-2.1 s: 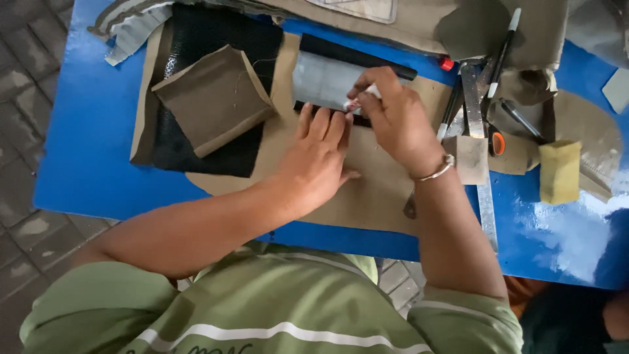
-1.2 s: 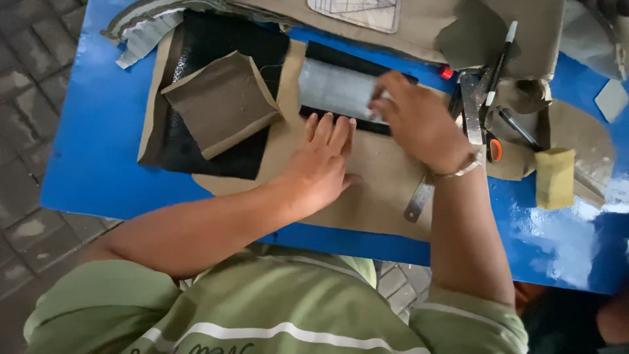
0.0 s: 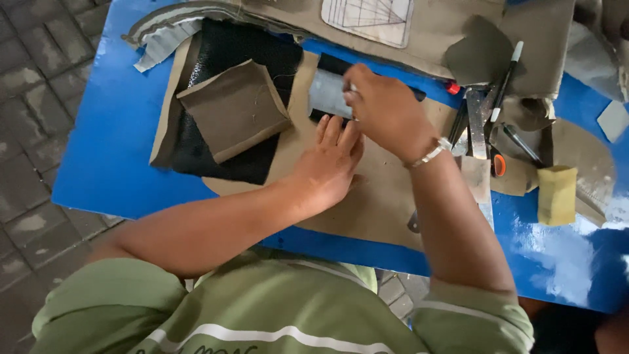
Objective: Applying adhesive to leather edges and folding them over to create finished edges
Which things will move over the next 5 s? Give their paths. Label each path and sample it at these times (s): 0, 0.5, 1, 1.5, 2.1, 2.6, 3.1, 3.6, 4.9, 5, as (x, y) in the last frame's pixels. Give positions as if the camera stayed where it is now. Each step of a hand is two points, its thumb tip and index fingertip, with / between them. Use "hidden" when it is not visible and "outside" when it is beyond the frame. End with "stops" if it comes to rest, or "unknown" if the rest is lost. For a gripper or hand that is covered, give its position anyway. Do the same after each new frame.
black leather piece with grey backing: (342, 96) (356, 99) (371, 102) (373, 99) (369, 118) (370, 104) (368, 104) (358, 101) (367, 107) (368, 106)
small white glue tube: (353, 90) (374, 96) (420, 114) hidden hidden hidden hidden hidden (426, 97) (424, 101)
left hand: (355, 165)/(364, 132) (359, 183)/(362, 127) (357, 173)/(350, 143) (359, 140)/(358, 126) (344, 142)/(352, 148) (328, 141)/(355, 142) (322, 141)/(353, 142) (329, 140)/(354, 142) (342, 159)/(356, 146) (341, 156)/(361, 140)
right hand: (352, 94)/(351, 94) (370, 100)/(365, 95) (408, 121)/(412, 107) (409, 131)/(399, 119) (391, 128)/(393, 120) (388, 101)/(389, 78) (395, 99)/(408, 88) (367, 87)/(357, 62) (419, 96)/(425, 72) (416, 101)/(422, 75)

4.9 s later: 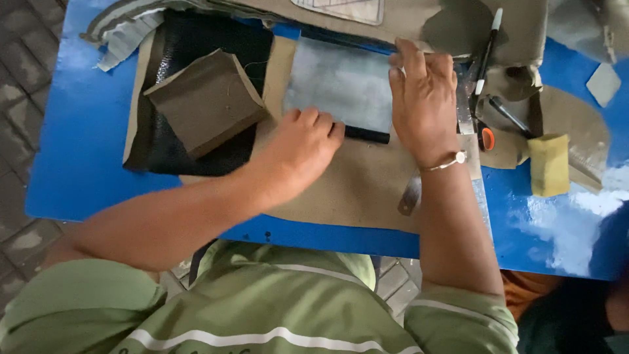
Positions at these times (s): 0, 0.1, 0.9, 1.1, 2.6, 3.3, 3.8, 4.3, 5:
black leather piece with grey backing: (342, 87) (343, 85) (345, 86) (343, 85) (343, 77) (345, 90) (345, 83) (333, 70) (335, 81)
small white glue tube: (402, 71) (399, 75) (376, 102) (375, 103) (309, 110) (395, 117) (375, 108) (327, 96) (338, 98)
left hand: (322, 144)/(334, 129) (320, 141)/(339, 122) (325, 137)/(341, 129) (334, 136)/(351, 126) (352, 192)/(346, 141) (348, 188)/(350, 131) (352, 167)/(346, 118) (353, 182)/(345, 125) (352, 184)/(348, 124)
right hand: (395, 70)/(398, 43) (392, 76)/(395, 47) (372, 89)/(373, 79) (372, 88)/(373, 78) (318, 104)/(311, 103) (401, 108)/(395, 117) (379, 98)/(377, 99) (331, 93)/(323, 91) (338, 93)/(335, 95)

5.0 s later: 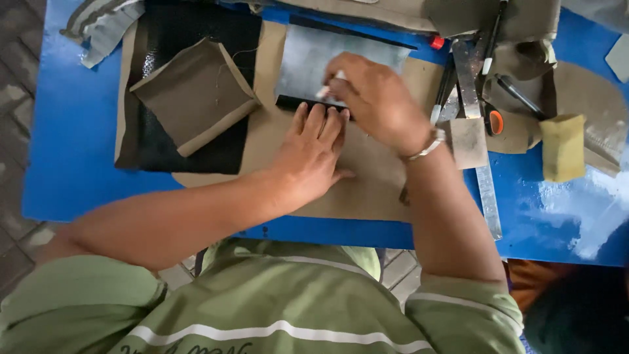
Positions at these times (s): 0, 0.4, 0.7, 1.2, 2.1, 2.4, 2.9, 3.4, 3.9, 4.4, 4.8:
black leather piece with grey backing: (329, 67) (341, 71) (343, 70) (343, 66) (333, 52) (330, 66) (340, 63) (340, 63) (316, 55) (335, 64) (342, 63)
small white glue tube: (331, 86) (366, 94) (401, 100) (390, 85) (297, 82) (332, 82) (395, 81) (367, 73) (318, 66) (357, 70) (406, 64)
left hand: (352, 176)/(345, 113) (352, 173)/(346, 111) (351, 170)/(348, 108) (347, 154)/(347, 99) (352, 166)/(341, 118) (346, 168)/(343, 110) (346, 160)/(346, 98) (349, 158)/(344, 100) (350, 157)/(346, 106) (342, 159)/(342, 101) (338, 120)/(337, 101)
right hand: (331, 80)/(329, 83) (366, 85)/(365, 90) (407, 84)/(409, 94) (394, 76)/(390, 82) (307, 77)/(292, 72) (334, 75)/(331, 79) (408, 69)/(400, 72) (368, 65)/(363, 68) (320, 58)/(313, 61) (356, 59)/(357, 67) (405, 70)/(393, 60)

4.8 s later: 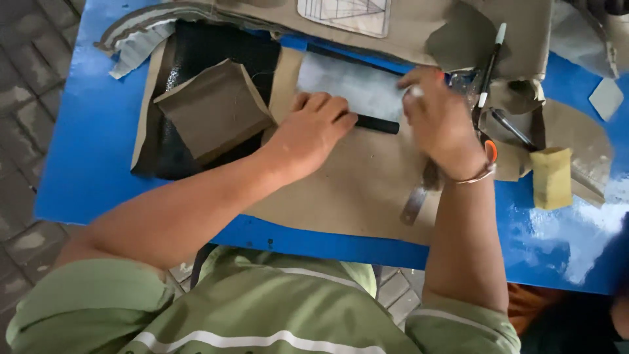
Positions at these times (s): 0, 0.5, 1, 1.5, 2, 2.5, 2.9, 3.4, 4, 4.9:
black leather piece with grey backing: (354, 88) (353, 88) (354, 102) (357, 102) (354, 101) (350, 100) (338, 101) (325, 99) (349, 101) (327, 93)
small white glue tube: (413, 93) hidden hidden hidden hidden (411, 91) (357, 105) (335, 96) (411, 119) (337, 92)
left hand: (347, 139)/(347, 122) (330, 120)/(343, 124) (331, 130)/(339, 131) (339, 131)/(335, 132) (350, 163)/(346, 144) (353, 171)/(349, 136) (354, 182)/(350, 140) (353, 182)/(348, 144) (353, 182)/(356, 128) (352, 168)/(349, 134)
right hand: (411, 99)/(400, 89) (370, 135)/(374, 121) (371, 149)/(375, 134) (372, 143)/(381, 135) (374, 136)/(380, 127) (402, 93)/(405, 77) (351, 97)/(351, 94) (324, 94)/(327, 89) (407, 111)/(407, 109) (329, 89)/(330, 82)

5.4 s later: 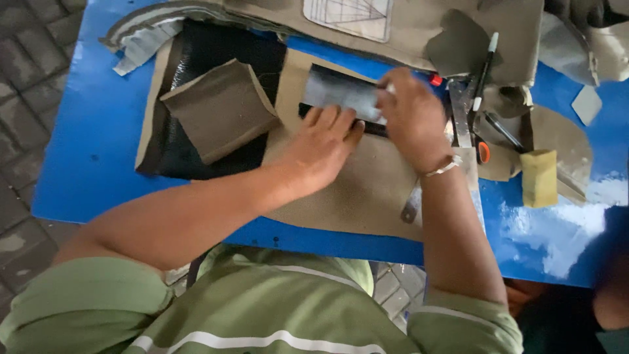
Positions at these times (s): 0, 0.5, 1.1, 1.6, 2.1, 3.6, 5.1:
black leather piece with grey backing: (354, 98) (365, 101) (365, 104) (360, 107) (362, 108) (360, 106) (355, 106)
left hand: (356, 143)/(364, 129) (349, 128)/(352, 129) (350, 129)/(345, 121) (355, 139)/(341, 129) (353, 125)/(351, 117) (345, 128)/(343, 126) (361, 163)/(364, 119)
right hand: (382, 91)/(381, 88) (387, 137)/(385, 121) (378, 145)/(384, 130) (378, 145)/(384, 129) (373, 139)/(382, 130) (372, 134)/(377, 121) (409, 113)/(414, 123)

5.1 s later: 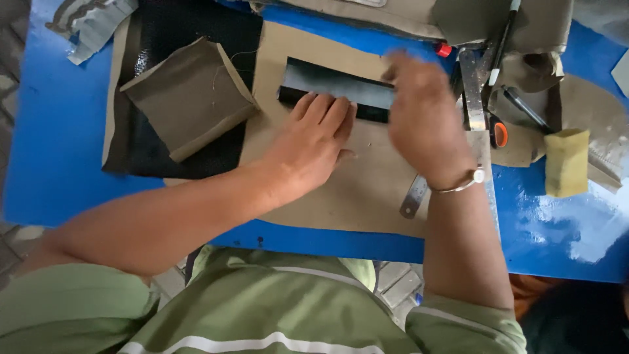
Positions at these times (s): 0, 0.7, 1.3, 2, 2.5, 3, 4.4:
black leather piece with grey backing: (340, 89) (339, 91) (317, 87) (344, 93) (337, 89) (342, 88) (345, 85)
small white glue tube: hidden (380, 90) (316, 85) (410, 102) (359, 88) (369, 79) (389, 76)
left hand: (351, 156)/(351, 105) (351, 162)/(352, 107) (350, 165)/(350, 120) (349, 158)/(354, 111) (346, 168)/(352, 113) (354, 169)/(349, 114) (350, 158)/(345, 99)
right hand: (403, 96)/(410, 107) (378, 84)/(379, 82) (320, 86)/(304, 76) (412, 100)/(407, 92) (361, 87)/(351, 82) (365, 75)/(363, 74) (386, 71)/(385, 69)

